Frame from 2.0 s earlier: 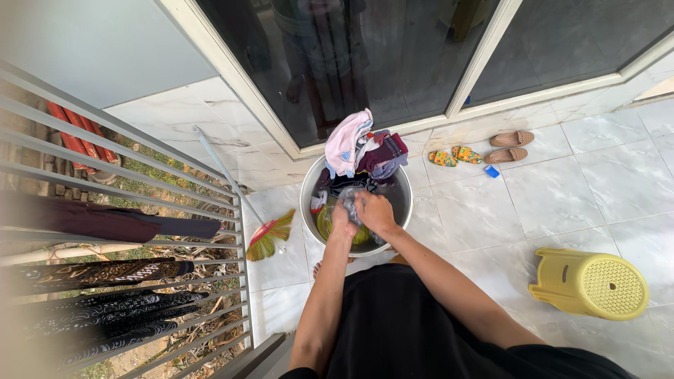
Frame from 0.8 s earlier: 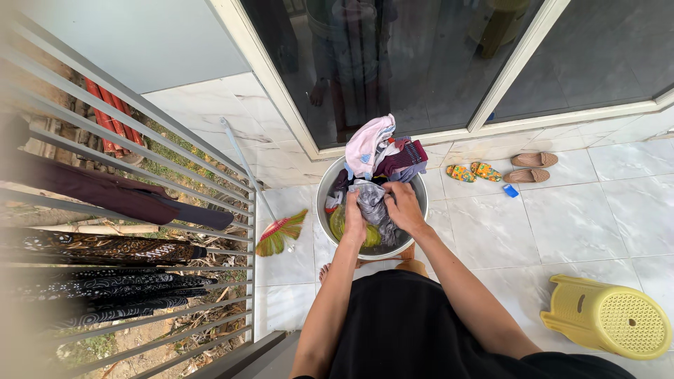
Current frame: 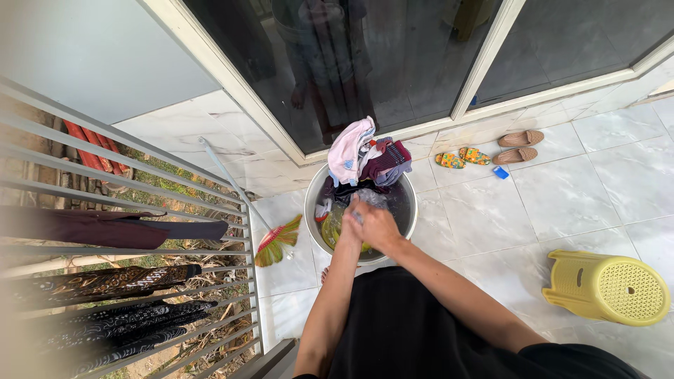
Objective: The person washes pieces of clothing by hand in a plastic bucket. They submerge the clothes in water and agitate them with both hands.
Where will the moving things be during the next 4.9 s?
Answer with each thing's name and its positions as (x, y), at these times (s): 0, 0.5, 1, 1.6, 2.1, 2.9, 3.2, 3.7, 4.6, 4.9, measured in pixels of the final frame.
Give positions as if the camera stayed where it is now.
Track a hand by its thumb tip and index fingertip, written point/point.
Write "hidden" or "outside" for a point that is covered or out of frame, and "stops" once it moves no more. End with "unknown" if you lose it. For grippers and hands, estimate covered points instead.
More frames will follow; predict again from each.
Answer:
grey patterned garment: (366, 202) (370, 209) (364, 211) (366, 202) (360, 212) (359, 218) (362, 209) (359, 205) (363, 200) (354, 217)
left hand: (354, 191)/(367, 197) (359, 189)/(366, 194) (354, 186)/(370, 194) (355, 195)/(359, 194) (351, 188)/(363, 198) (347, 198)/(364, 205) (356, 195)/(363, 200) (347, 195)/(361, 200) (342, 203)/(362, 200) (346, 198)/(365, 203)
right hand: (349, 217)/(358, 203) (378, 193)/(381, 198) (358, 225)/(357, 216) (368, 217)/(367, 188) (347, 228)/(357, 212) (357, 226)/(354, 213) (367, 194)/(373, 202) (365, 214)/(357, 197) (357, 205)/(369, 186) (348, 225)/(353, 210)

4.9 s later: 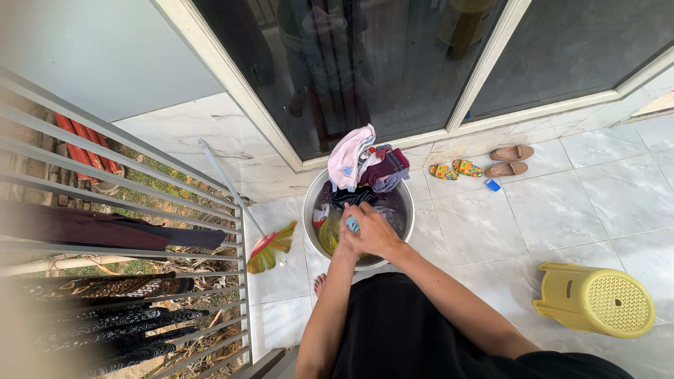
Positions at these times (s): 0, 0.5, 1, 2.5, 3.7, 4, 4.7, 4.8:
grey patterned garment: (353, 223) (358, 214) (363, 213) (355, 220) (351, 228) (348, 217) (344, 228) (345, 228)
left hand: (344, 205)/(364, 209) (345, 204)/(363, 206) (345, 203)/(369, 207) (346, 209)/(355, 209) (343, 210)/(355, 211) (334, 212)/(351, 208) (336, 203)/(348, 208) (337, 210)/(346, 211)
right hand: (348, 231)/(353, 216) (354, 218)/(357, 200) (366, 223)/(359, 211) (354, 209)/(361, 210) (355, 215)/(363, 223) (348, 227)/(352, 208) (336, 238)/(347, 225) (344, 218)/(353, 222)

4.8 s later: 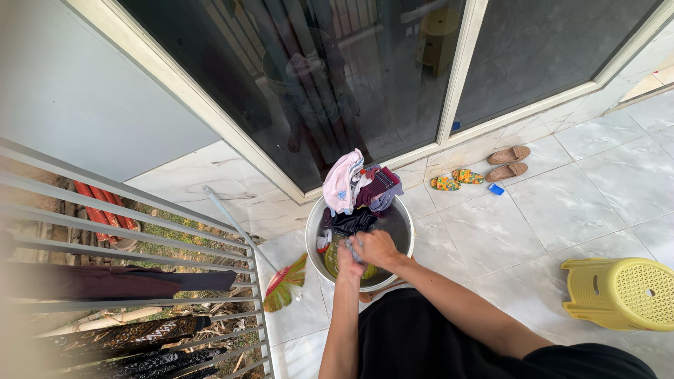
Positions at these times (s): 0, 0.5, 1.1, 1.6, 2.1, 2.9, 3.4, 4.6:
grey patterned garment: (354, 251) (363, 250) (364, 252) (365, 253) (362, 227) (378, 243) (375, 258) (365, 245)
left hand: (344, 234)/(353, 233) (345, 236)/(366, 240) (374, 268)/(370, 267) (368, 257)/(365, 254) (369, 242)/(353, 210) (386, 270)/(379, 252) (380, 266)/(375, 258) (367, 262)/(362, 248)
right hand: (351, 240)/(361, 243) (360, 246)/(366, 232) (376, 261)/(374, 257) (370, 256)/(370, 247) (356, 231)/(354, 218) (386, 265)/(380, 253) (386, 262)/(383, 254) (375, 269)/(367, 258)

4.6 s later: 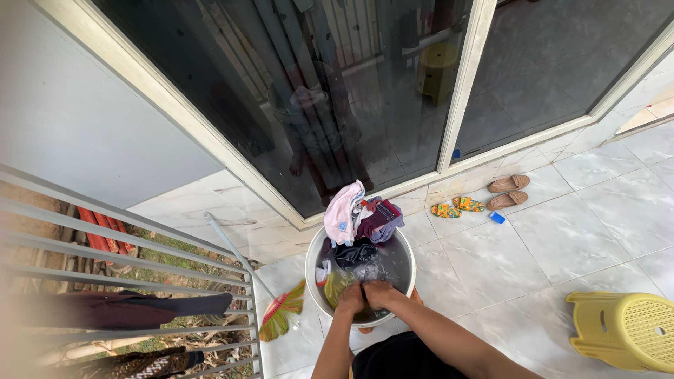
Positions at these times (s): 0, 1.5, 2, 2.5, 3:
grey patterned garment: (364, 276) (358, 275) (364, 279) (359, 280) (348, 266)
left hand: (367, 294)/(361, 279) (361, 290)/(359, 281) (371, 302)/(368, 294) (355, 286)/(352, 279) (339, 271)/(330, 267)
right hand: (375, 302)/(367, 289) (368, 292)/(369, 271) (384, 305)/(374, 275) (365, 276)/(362, 275) (363, 272)/(364, 258)

